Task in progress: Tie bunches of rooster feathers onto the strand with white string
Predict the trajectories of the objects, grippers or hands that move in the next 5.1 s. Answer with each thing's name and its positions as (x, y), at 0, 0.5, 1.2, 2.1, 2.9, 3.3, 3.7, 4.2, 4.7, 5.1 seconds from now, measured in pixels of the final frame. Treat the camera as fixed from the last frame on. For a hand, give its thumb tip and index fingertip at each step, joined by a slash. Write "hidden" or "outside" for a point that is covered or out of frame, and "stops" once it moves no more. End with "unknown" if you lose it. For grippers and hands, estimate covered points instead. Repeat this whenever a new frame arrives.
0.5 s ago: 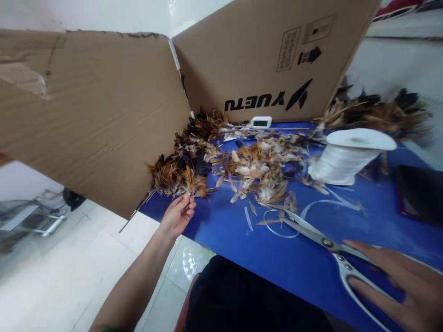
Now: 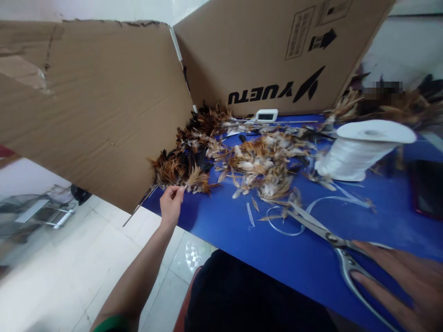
small bunch of brown feathers: hidden hidden hidden hidden hidden hidden (246, 162) (264, 174) (254, 162) (263, 169)
left hand: (183, 188)/(182, 191) (203, 188)/(202, 186) (255, 161)/(250, 146) (264, 186)/(262, 179) (261, 187)/(263, 184) (262, 178)/(260, 169) (240, 159)/(249, 163) (261, 175)/(260, 184) (253, 163)/(252, 167) (267, 173)/(262, 176)

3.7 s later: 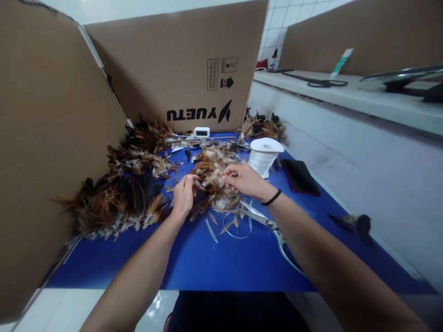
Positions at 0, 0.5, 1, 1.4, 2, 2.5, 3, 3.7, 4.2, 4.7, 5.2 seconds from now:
large silver scissors: (273, 225) (273, 225) (273, 225) (273, 225) (272, 226) (267, 211) (275, 207) stops
small bunch of brown feathers: (197, 180) (214, 188) (204, 179) (214, 185) (209, 178) (210, 177) (221, 186) (227, 192) (228, 195) (201, 176) (224, 190)
handful of loose brown feathers: hidden hidden hidden hidden hidden hidden hidden (240, 187) (243, 185) (251, 179) (240, 185)
left hand: (191, 178)/(200, 180) (213, 191)/(213, 199) (204, 181)/(203, 184) (218, 189)/(214, 192) (209, 184)/(207, 184) (210, 184)/(208, 188) (223, 193)/(222, 200) (225, 196)/(226, 205) (227, 197)/(226, 203) (205, 181)/(204, 182) (223, 193)/(221, 200)
right hand: (221, 179)/(224, 181) (223, 183)/(224, 185) (230, 183)/(228, 186) (221, 188)/(221, 193) (282, 242)/(276, 228) (276, 214)/(271, 210) unknown

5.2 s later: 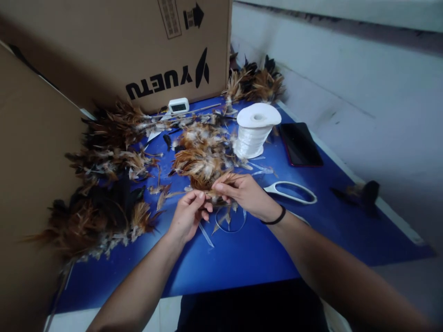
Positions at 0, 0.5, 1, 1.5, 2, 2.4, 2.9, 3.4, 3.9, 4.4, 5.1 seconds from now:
small bunch of brown feathers: (208, 189) (210, 189) (213, 193) (215, 193) (213, 194) (212, 195) (176, 172) (191, 178) (205, 187) (209, 183) (207, 182)
handful of loose brown feathers: (225, 181) (221, 183) (222, 186) (224, 188) (222, 190) (222, 192) (206, 181) hidden hidden hidden hidden
left hand: (207, 194)/(208, 200) (209, 195)/(205, 199) (214, 200)/(210, 202) (215, 201)/(210, 196) (216, 201)/(218, 204) (216, 203)/(217, 207) (181, 184)/(185, 185) (194, 189)/(199, 191) (208, 196)/(210, 204) (211, 199)/(209, 200) (209, 197)/(209, 205)
right hand: (213, 186)/(214, 189) (213, 190)/(212, 192) (212, 195)/(210, 194) (210, 197)/(212, 201) (211, 197)/(211, 198) (209, 198)/(210, 199) (211, 185)/(202, 178) (205, 168)/(197, 163) (203, 194)/(209, 196) stops

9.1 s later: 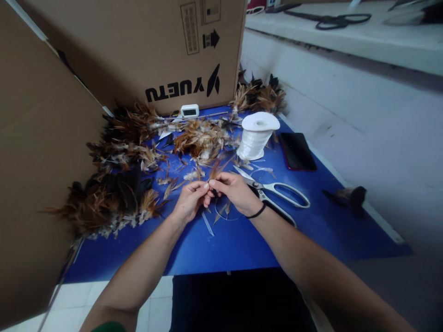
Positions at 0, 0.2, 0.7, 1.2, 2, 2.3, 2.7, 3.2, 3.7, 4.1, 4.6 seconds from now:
small bunch of brown feathers: (214, 174) (214, 174) (214, 174) (213, 172) (212, 175) (183, 160) (175, 156) (195, 167) (201, 171) stops
left hand: (210, 184)/(211, 191) (211, 184)/(211, 190) (211, 184)/(213, 190) (211, 184)/(215, 192) (211, 186)/(213, 192) (189, 171)/(191, 174) (180, 168)/(183, 170) (196, 176)/(197, 180) (204, 180)/(204, 185) (205, 182)/(206, 186) (206, 183)/(206, 188)
right hand: (209, 181)/(214, 186) (210, 180)/(213, 186) (210, 179)/(213, 186) (209, 180)/(214, 187) (209, 182)/(212, 186) (211, 177)/(211, 174) (200, 168)/(200, 174) (213, 163)/(213, 170) (216, 167)/(215, 170) (208, 175)/(212, 180) (209, 174)/(212, 175)

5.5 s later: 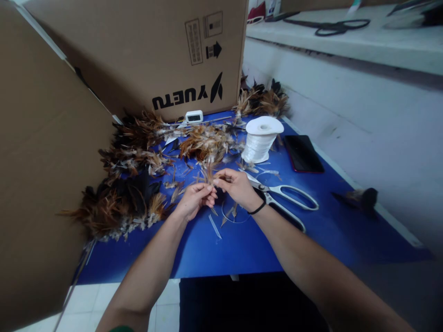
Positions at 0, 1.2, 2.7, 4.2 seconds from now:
small bunch of brown feathers: (210, 176) (214, 172) (196, 168) (207, 173)
left hand: (214, 187)/(216, 191) (215, 187)/(216, 193) (199, 177)/(199, 177) (208, 182)/(208, 185)

